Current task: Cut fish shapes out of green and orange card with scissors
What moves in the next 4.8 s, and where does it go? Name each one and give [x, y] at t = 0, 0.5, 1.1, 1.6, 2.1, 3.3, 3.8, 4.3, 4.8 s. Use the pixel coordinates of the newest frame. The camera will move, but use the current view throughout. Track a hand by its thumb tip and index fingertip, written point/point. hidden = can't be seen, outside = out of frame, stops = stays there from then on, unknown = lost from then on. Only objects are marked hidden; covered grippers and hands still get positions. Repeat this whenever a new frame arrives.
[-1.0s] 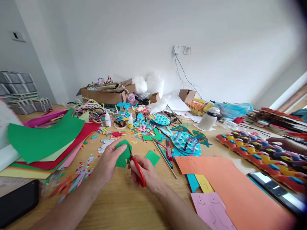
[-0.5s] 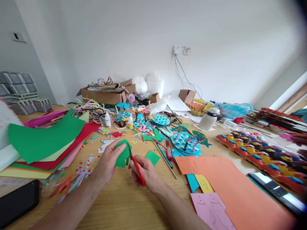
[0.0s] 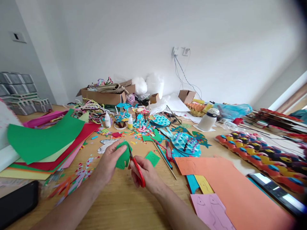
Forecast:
red-handled scissors: [136, 167] [136, 167] [136, 167] [136, 166] [142, 157] [148, 138] [146, 141] [133, 164] [135, 162]
green card piece with fish outline: [123, 155] [123, 155] [123, 156] [120, 156] [110, 144] [128, 142] [124, 144] [114, 137] [118, 140]
left hand: [129, 145]/[127, 146] [128, 145]/[128, 145] [130, 146]/[130, 146] [128, 147]/[128, 148] [121, 140]/[122, 139] [128, 145]/[127, 144] [135, 146]/[134, 149] [127, 138]/[125, 138] [131, 140]/[128, 139]
right hand: [129, 160]/[131, 170] [128, 160]/[131, 169] [128, 160]/[130, 169] [128, 160]/[131, 170] [137, 155]/[136, 161] [138, 144]/[144, 141] [138, 145]/[143, 145] [126, 158]/[131, 169] [128, 153]/[130, 165]

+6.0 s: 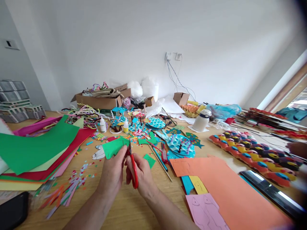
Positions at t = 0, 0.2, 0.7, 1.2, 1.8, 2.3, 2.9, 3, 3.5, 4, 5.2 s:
red-handled scissors: [133, 164] [133, 165] [133, 165] [132, 165] [131, 166] [130, 167] [129, 167] stops
green card piece with fish outline: [115, 147] [115, 147] [114, 148] [112, 148] [110, 146] [109, 144] stops
left hand: [128, 147]/[126, 146] [127, 147]/[125, 146] [127, 147]/[125, 148] [126, 147]/[124, 146] [124, 146]/[121, 146] [121, 146]/[121, 151] [120, 145]/[120, 145] [120, 145]/[120, 145] [120, 145]/[119, 145] [120, 146]/[118, 146] [117, 146]/[116, 148]
right hand: [126, 153]/[125, 167] [126, 154]/[126, 169] [125, 155]/[126, 169] [124, 156]/[127, 170] [123, 157]/[126, 170] [121, 158]/[125, 172] [120, 160]/[124, 173] [120, 160]/[124, 173] [119, 161]/[124, 173] [120, 162]/[123, 174] [117, 163]/[123, 175]

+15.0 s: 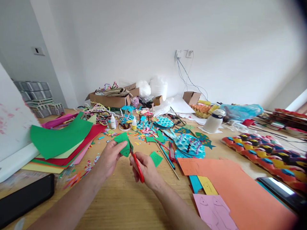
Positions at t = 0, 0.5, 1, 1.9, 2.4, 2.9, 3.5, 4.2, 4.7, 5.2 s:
green card piece with fish outline: [123, 143] [123, 143] [123, 144] [123, 144] [122, 145] [123, 146] [121, 146] stops
left hand: [130, 142]/[128, 144] [129, 141]/[127, 142] [129, 142]/[128, 143] [128, 142]/[129, 141] [128, 142]/[128, 143] [129, 143]/[129, 143] [127, 144]/[128, 144] [126, 144]/[126, 143] stops
right hand: [128, 155]/[132, 166] [128, 155]/[132, 167] [128, 156]/[132, 166] [128, 156]/[131, 167] [128, 157]/[131, 167] [128, 156]/[132, 167] [126, 158]/[131, 169] [126, 161]/[131, 170] stops

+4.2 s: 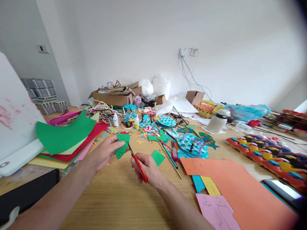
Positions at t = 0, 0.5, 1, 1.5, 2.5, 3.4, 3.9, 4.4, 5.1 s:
green card piece with fish outline: [122, 145] [122, 145] [123, 145] [123, 145] [126, 140] [127, 139] [125, 140] [124, 141] [124, 142]

